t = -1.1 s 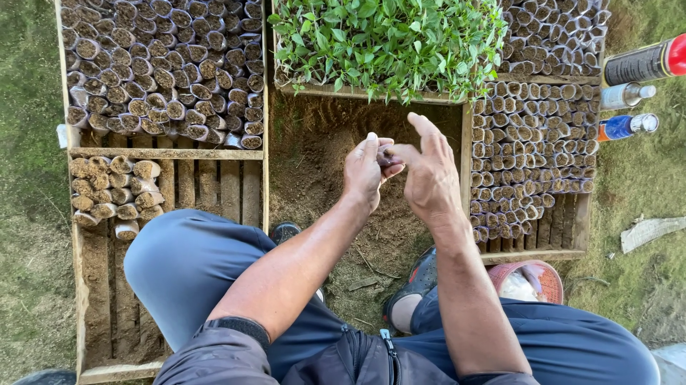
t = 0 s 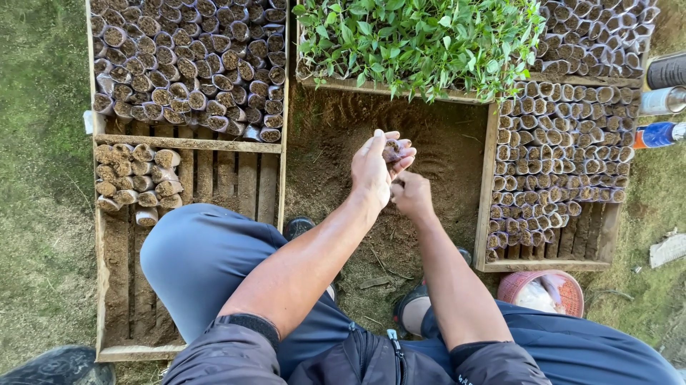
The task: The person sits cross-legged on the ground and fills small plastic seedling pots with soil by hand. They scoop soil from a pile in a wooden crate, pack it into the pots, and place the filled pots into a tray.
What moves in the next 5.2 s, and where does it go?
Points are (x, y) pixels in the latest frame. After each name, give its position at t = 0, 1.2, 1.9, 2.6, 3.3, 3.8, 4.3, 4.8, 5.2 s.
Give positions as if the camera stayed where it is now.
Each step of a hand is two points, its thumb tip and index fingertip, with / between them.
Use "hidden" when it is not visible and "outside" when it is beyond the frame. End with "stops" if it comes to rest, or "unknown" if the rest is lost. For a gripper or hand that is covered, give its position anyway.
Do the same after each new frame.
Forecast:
left hand: (373, 130)/(392, 136) (389, 137)/(406, 141) (389, 129)/(411, 136) (385, 133)/(408, 135) (374, 127)/(403, 138) (361, 123)/(395, 135) (361, 124)/(396, 136) (356, 126)/(398, 139) (368, 128)/(409, 148)
right hand: (393, 187)/(389, 188) (438, 161)/(418, 156) (408, 166)/(406, 157) (413, 157)/(414, 160) (402, 167)/(405, 162) (426, 166)/(429, 156) (384, 192)/(386, 176) (408, 185)/(403, 180) (432, 172)/(419, 163)

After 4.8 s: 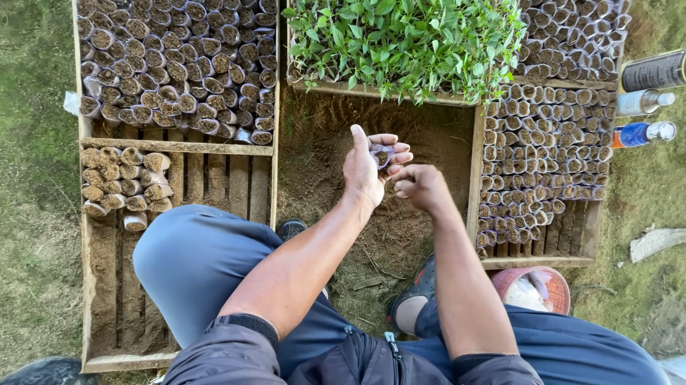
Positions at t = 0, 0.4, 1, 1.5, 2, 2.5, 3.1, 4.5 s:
small plastic seedling pot with soil: (382, 157) (391, 162) (392, 162) (396, 160) (394, 153) (396, 157) (396, 156) (393, 151)
left hand: (346, 127)/(388, 139) (358, 129)/(399, 148) (367, 129)/(406, 152) (363, 126)/(407, 146) (368, 124)/(402, 135) (375, 126)/(406, 141) (374, 128)/(407, 140) (365, 127)/(400, 136)
right hand: (398, 185)/(393, 181) (422, 170)/(410, 162) (415, 174)/(397, 170) (417, 167)/(408, 165) (406, 162)/(407, 163) (397, 174)/(397, 160) (402, 165)/(400, 157) (399, 161)/(399, 160)

